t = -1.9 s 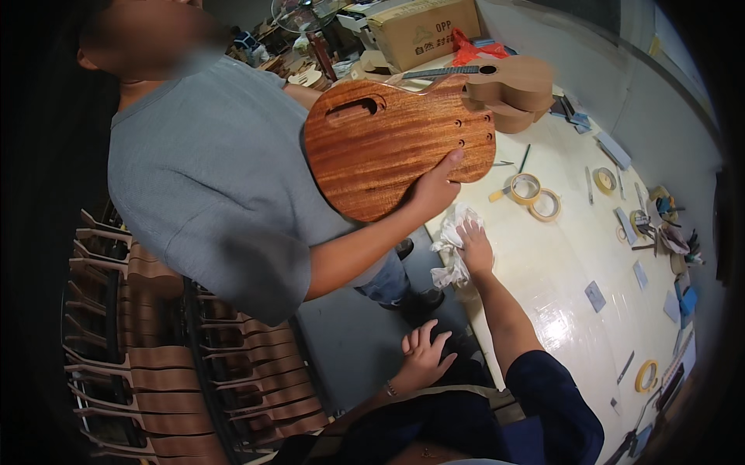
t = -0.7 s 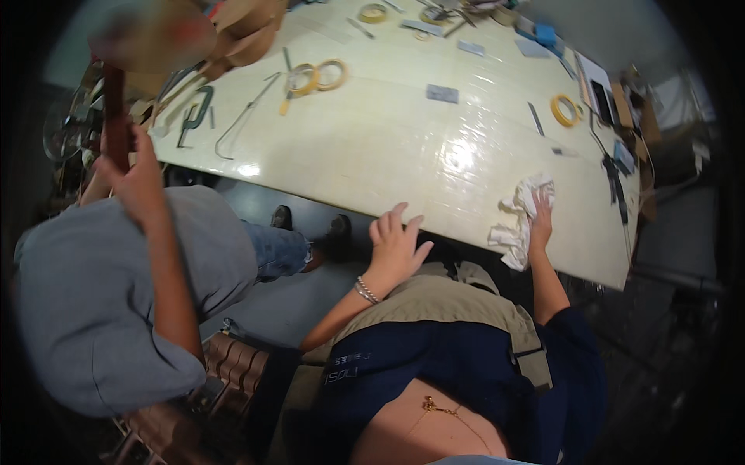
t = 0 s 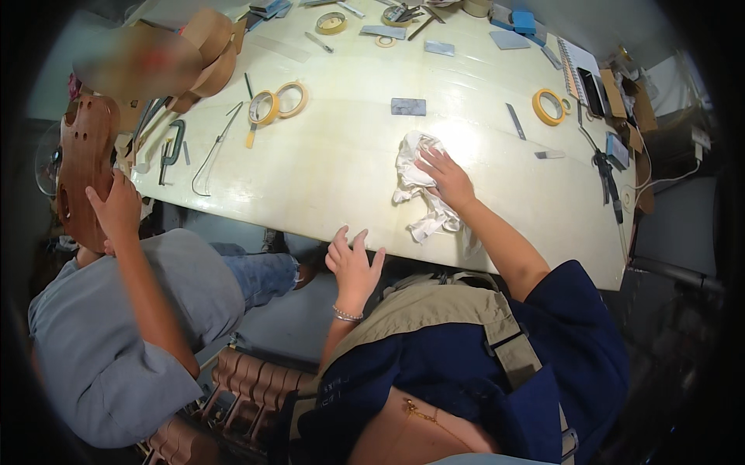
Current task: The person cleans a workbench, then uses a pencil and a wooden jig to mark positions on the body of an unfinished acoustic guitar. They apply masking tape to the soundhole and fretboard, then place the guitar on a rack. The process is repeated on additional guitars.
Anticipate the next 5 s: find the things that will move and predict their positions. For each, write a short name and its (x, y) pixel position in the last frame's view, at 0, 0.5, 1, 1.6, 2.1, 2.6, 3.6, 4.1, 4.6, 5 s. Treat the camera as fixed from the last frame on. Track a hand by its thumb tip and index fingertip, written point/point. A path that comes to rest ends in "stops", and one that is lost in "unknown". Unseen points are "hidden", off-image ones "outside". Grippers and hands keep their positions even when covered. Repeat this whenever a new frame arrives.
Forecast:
white cloth rag: (420, 184) (410, 113) (469, 157) (309, 225) (517, 238) (451, 141) (525, 250) (295, 246) (392, 292) (430, 324)
left hand: (382, 251)/(363, 232) (380, 257)/(359, 242) (386, 274)/(365, 263) (369, 300)/(348, 292) (379, 268)/(366, 247) (388, 271)/(377, 255) (357, 260)/(345, 242) (294, 309)/(282, 299) (370, 336)/(331, 319) (439, 325)/(429, 317)
right hand: (429, 190)/(417, 161) (415, 112)/(405, 87) (477, 155)/(468, 128) (312, 221)/(295, 199) (517, 225)/(535, 206) (446, 134)/(463, 111) (530, 247)/(548, 230) (315, 254)/(300, 241) (376, 285)/(360, 281) (436, 316)/(431, 313)

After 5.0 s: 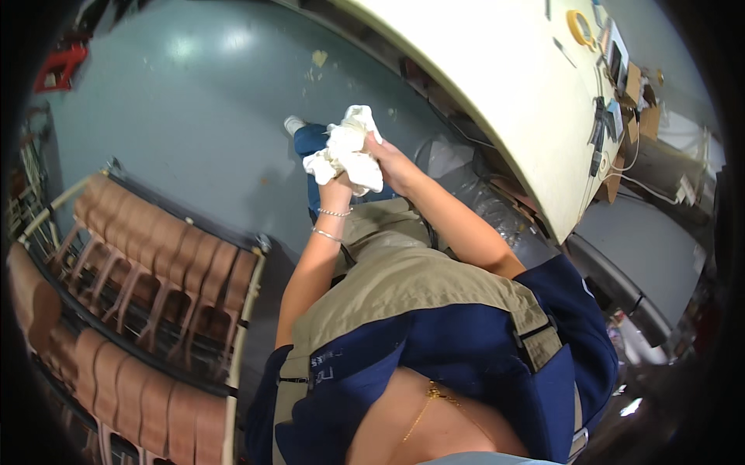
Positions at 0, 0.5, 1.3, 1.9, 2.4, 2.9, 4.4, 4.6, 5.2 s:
white cloth rag: (347, 151) (463, 121) hidden hidden hidden hidden hidden hidden hidden
smaller unfinished wooden guitar: hidden hidden hidden hidden hidden hidden outside outside (534, 58)
left hand: (357, 158)/(347, 145) (365, 184)/(357, 173) (350, 171)/(345, 163) (324, 223)/(331, 204) (221, 91)/(232, 86) unknown
right hand: (363, 136)/(353, 139) (468, 123)/(473, 114) (451, 138)/(452, 134) (371, 179)/(357, 173) (346, 97)/(321, 69) outside outside outside (523, 35)/(553, 29)

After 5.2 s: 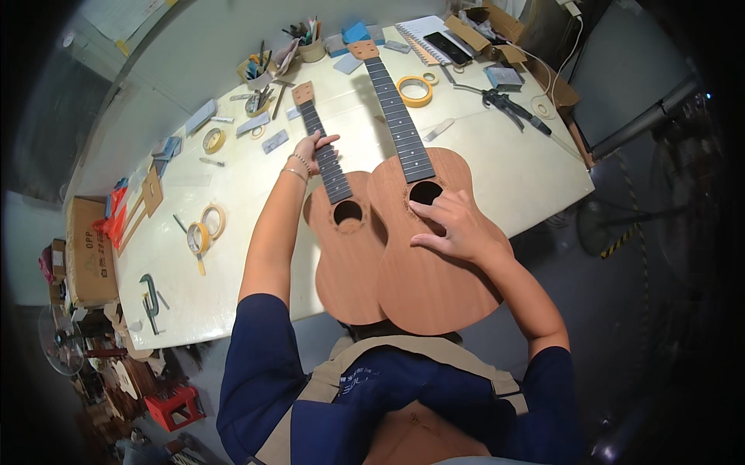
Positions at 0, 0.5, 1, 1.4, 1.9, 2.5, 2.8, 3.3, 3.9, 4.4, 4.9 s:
smaller unfinished wooden guitar: (433, 232) (437, 194) stops
larger unfinished wooden guitar: (349, 246) (329, 242) (324, 238) stops
flat wooden slotted jig: (150, 194) (150, 194) (150, 194) (150, 194) (147, 196) (131, 218) (88, 274) (199, 301) (431, 223) (432, 183) (433, 203)
green pencil: (180, 224) (180, 224) (180, 224) (180, 224) (180, 224) (174, 209) (183, 224) (221, 288) (448, 203) (438, 173) (463, 194)
left hand: (314, 130)/(334, 137) (295, 129)/(312, 135) (242, 223)/(245, 220) (198, 264)/(200, 265) (175, 184)/(154, 194) (146, 217)/(136, 215) (102, 288)/(97, 280) (258, 326)/(234, 301) (425, 298)/(418, 287) (453, 279)/(425, 237) (460, 276)/(439, 240)
right hand: (414, 243)/(413, 205) (424, 194)/(419, 165) (435, 181)/(428, 159) (366, 209)/(361, 197) (226, 264)/(225, 260) (178, 220)/(186, 218) (177, 213)/(182, 217) (218, 308)/(204, 267) (434, 237)/(427, 197) (429, 192)/(421, 173) (451, 201)/(444, 176)

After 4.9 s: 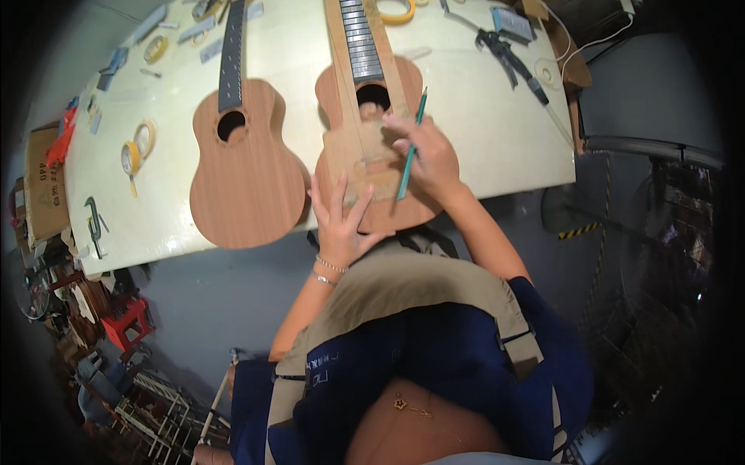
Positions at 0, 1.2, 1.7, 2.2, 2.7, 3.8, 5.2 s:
larger unfinished wooden guitar: (244, 165) (244, 165) (244, 165) (244, 165) (244, 165) (244, 165) (262, 156)
flat wooden slotted jig: (368, 149) (376, 152) (323, 151) (215, 154) (220, 174) (229, 179) (516, 152)
green pencil: (412, 144) (446, 133) (432, 140) (259, 148) (250, 166) (239, 181) (539, 155)
left hand: (390, 232)/(372, 189) (387, 236)/(369, 192) (205, 222)/(183, 195) (255, 252)/(211, 199) (254, 253)/(219, 202) (255, 255)/(229, 210) (263, 214)/(210, 183)
right hand: (395, 148)/(394, 116) (439, 127)/(448, 131) (411, 107)/(436, 122) (265, 143)/(266, 111) (255, 176)/(249, 147) (242, 177)/(251, 183) (529, 146)/(534, 149)

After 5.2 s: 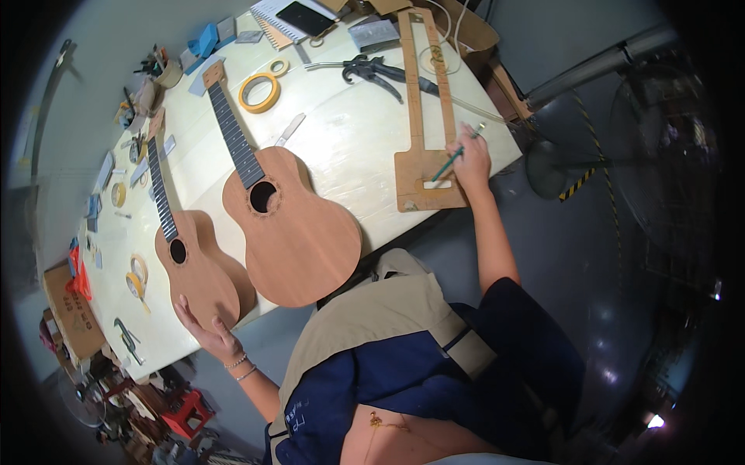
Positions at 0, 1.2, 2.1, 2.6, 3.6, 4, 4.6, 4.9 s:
green pencil: (456, 155) hidden (387, 138) stops
pale masking tape roll: (138, 270) (138, 270) (212, 233) (332, 197) (368, 213) (369, 215) (355, 227) (358, 220)
small white-handled knife: (290, 130) (290, 130) (290, 130) (290, 130) hidden hidden hidden (290, 111)
left hand: (213, 314)/(177, 301) (211, 320)/(191, 319) (183, 266)/(182, 261) (283, 243)/(280, 243) (286, 256)/(277, 258) (293, 279)/(277, 260) (304, 112)/(300, 110) (279, 112)/(286, 111)
right hand: (450, 147)/(456, 148) (275, 81)/(268, 75) (207, 206)/(186, 244) (288, 232)/(283, 211) (334, 222)/(314, 211) (335, 224)/(314, 214) (326, 231)/(311, 221) (324, 229)/(312, 220)

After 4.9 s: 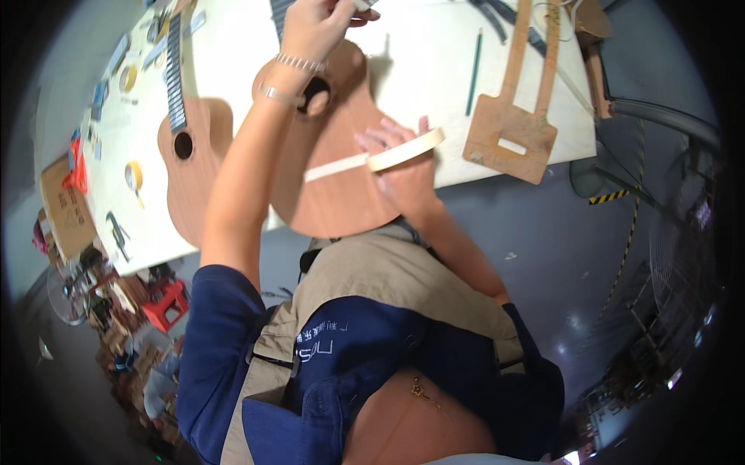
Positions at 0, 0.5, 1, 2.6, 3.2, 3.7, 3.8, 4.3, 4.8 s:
pale masking tape roll: (406, 150) (413, 146) (411, 144) (166, 229) (172, 233) (218, 202) (219, 201) (218, 201) (242, 187)
small white-handled knife: (365, 5) (324, 189) (354, 182) (150, 233) (150, 233) (150, 233) (150, 233) (150, 233) (166, 225)
left hand: (352, 1)/(361, 2) (338, 200)/(312, 180) (354, 174)/(349, 175) (200, 218)/(201, 217) (206, 229)/(204, 227) (201, 201)/(196, 203) (202, 201)/(197, 204) (204, 221)/(191, 204) (175, 208)/(172, 202)
right hand: (370, 154)/(360, 140) (381, 150)/(365, 139) (378, 152)/(364, 139) (194, 234)/(189, 215) (197, 243)/(187, 229) (237, 184)/(213, 172) (238, 183)/(214, 171) (244, 181)/(222, 173) (241, 182)/(221, 175)

